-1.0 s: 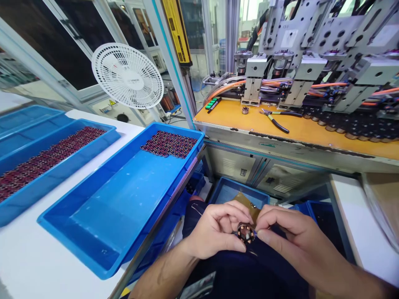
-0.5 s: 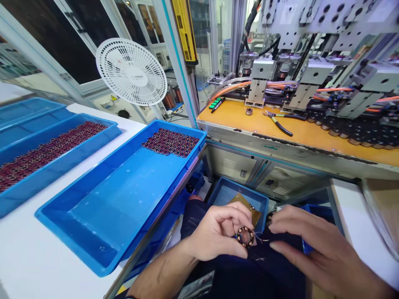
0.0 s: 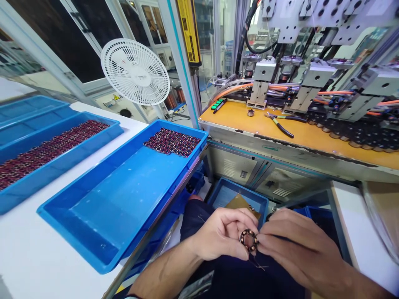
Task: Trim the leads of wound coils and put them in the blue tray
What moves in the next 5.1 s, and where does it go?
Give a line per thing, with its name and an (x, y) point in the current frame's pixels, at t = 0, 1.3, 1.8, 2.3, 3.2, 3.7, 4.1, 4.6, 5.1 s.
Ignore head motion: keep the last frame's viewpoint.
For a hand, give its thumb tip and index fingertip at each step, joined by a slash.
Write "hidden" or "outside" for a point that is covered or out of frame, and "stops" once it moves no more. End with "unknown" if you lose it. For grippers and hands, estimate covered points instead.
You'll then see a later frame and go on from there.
copper-wound ring coil: (249, 240) (258, 246) (250, 237) (256, 225) (251, 231) (252, 217) (252, 221) (251, 220) (262, 212)
left hand: (250, 278)/(255, 234) (242, 254)/(255, 231) (242, 291)/(236, 239) (250, 244)/(253, 220) (237, 236)/(233, 212) (253, 235)/(247, 215) (255, 237)/(246, 219) (253, 234)/(249, 217) (238, 201)/(238, 190)
right hand: (263, 244)/(256, 244) (274, 251)/(270, 250) unknown

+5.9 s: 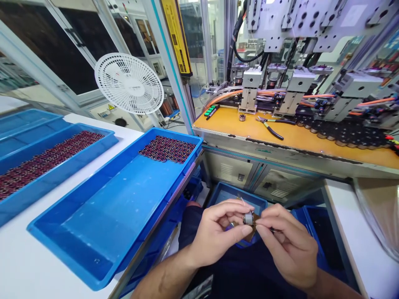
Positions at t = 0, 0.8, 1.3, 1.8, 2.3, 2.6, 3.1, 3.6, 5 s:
copper-wound ring coil: (249, 219) (247, 221) (224, 207) (223, 203) (233, 205) (234, 208) (237, 207) (235, 209) (231, 215)
green and black handled cutters: (270, 127) (270, 127) (267, 123) (281, 155) (258, 240) (256, 238) (258, 235) (264, 238) (259, 243)
left hand: (251, 233)/(253, 213) (245, 233)/(253, 224) (224, 216)/(230, 213) (224, 211)/(227, 206) (234, 213)/(239, 206) (235, 217)/(241, 210) (238, 216)/(244, 209) (233, 221)/(224, 210) (229, 225)/(223, 216)
right hand: (258, 226)/(255, 227) (258, 226)/(258, 240) (263, 129)/(270, 124) (284, 169)/(280, 149) (264, 257)/(253, 226) (262, 254)/(252, 223) (261, 248)/(252, 224) (271, 265)/(260, 227) (266, 271)/(253, 232)

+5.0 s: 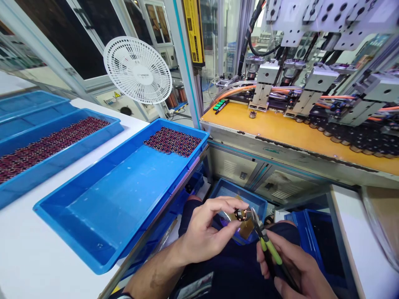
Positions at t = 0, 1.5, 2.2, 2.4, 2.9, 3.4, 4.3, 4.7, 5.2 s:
copper-wound ring coil: (241, 214) (162, 161) hidden hidden hidden hidden hidden hidden hidden
copper-wound ring coil: (252, 115) (252, 115) (252, 115) (252, 115) (251, 185) (249, 220) (249, 223) (249, 224) (248, 229)
green and black handled cutters: (267, 245) (275, 123) (290, 128) (290, 127) (301, 127) (297, 133) stops
left hand: (238, 223)/(235, 214) (168, 157)/(167, 157) (229, 121)/(226, 106) (261, 109)/(255, 103) (259, 198)/(246, 168) (252, 236)/(246, 199) (249, 238)/(245, 200) (250, 241)/(255, 219) (251, 244)/(254, 221)
right hand: (272, 273)/(262, 233) (277, 132)/(280, 123) (288, 132)/(291, 127) (288, 132)/(292, 128) (293, 134)/(296, 123) (266, 244)/(261, 248) (258, 228)/(258, 231) (266, 226)/(262, 231) (265, 220)/(267, 237)

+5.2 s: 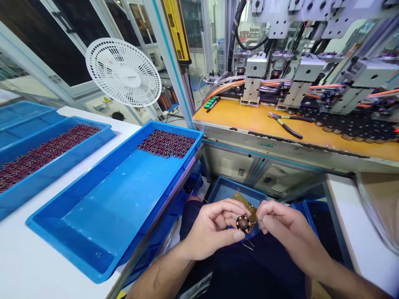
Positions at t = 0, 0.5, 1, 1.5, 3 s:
copper-wound ring coil: (243, 224) (253, 239) (249, 232) stops
left hand: (245, 239)/(247, 217) (256, 258)/(261, 231) (251, 252)/(254, 225) (249, 256)/(252, 227) (255, 261)/(259, 228)
right hand: (259, 214)/(261, 230) (261, 234)/(256, 224) (259, 223)/(270, 236) (256, 230)/(264, 244) (268, 235)/(260, 240)

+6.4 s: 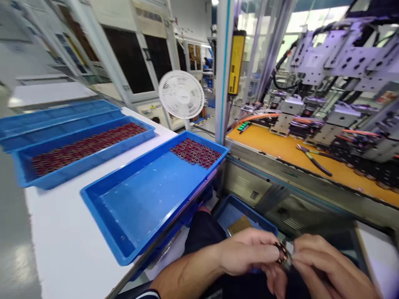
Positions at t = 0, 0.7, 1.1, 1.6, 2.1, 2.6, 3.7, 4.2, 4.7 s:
copper-wound ring coil: (282, 254) (278, 234) (279, 236) (281, 229) (279, 233) (276, 230) (256, 215) (262, 216) (266, 218)
green and black handled cutters: (314, 159) (314, 159) (314, 159) (314, 159) (314, 159) (314, 159) (311, 155) (294, 243) (277, 258)
left hand: (275, 253)/(283, 264) (281, 249)/(275, 230) (284, 253)/(280, 236) (281, 244)/(278, 219) (281, 244)/(289, 228) (274, 239)/(284, 231) (254, 224)/(261, 219) (263, 223)/(269, 220) (265, 227)/(273, 224)
right hand: (295, 259)/(291, 263) (291, 242)/(292, 255) (284, 247)/(273, 239) (289, 235)/(288, 230) (288, 247)/(286, 244) (322, 252)/(319, 246) (304, 161)/(312, 160) (294, 253)/(289, 230) (277, 279)/(271, 240)

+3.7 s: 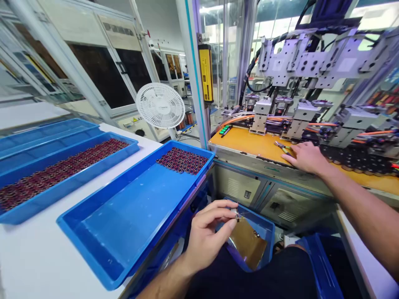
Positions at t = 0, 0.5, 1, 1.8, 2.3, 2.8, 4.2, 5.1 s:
copper-wound ring coil: (234, 213) (241, 213) (244, 215) (245, 218) (242, 217) (241, 218) (238, 222) (236, 210)
green and black handled cutters: (287, 149) (278, 233) (263, 251) (265, 246) (265, 247) (266, 253) (283, 191) (279, 145)
left hand: (234, 223)/(239, 217) (242, 220)/(246, 216) (245, 224)/(250, 219) (244, 226)/(248, 221) (241, 228)/(231, 212) (235, 229)/(234, 212) (236, 229)/(229, 203) (232, 209)/(235, 202)
right hand: (281, 156)/(289, 154) (279, 243)/(272, 223) (266, 271)/(256, 234) (265, 261)/(254, 233) (270, 271)/(264, 235) (272, 284)/(259, 239) (281, 202)/(273, 178) (277, 150)/(280, 142)

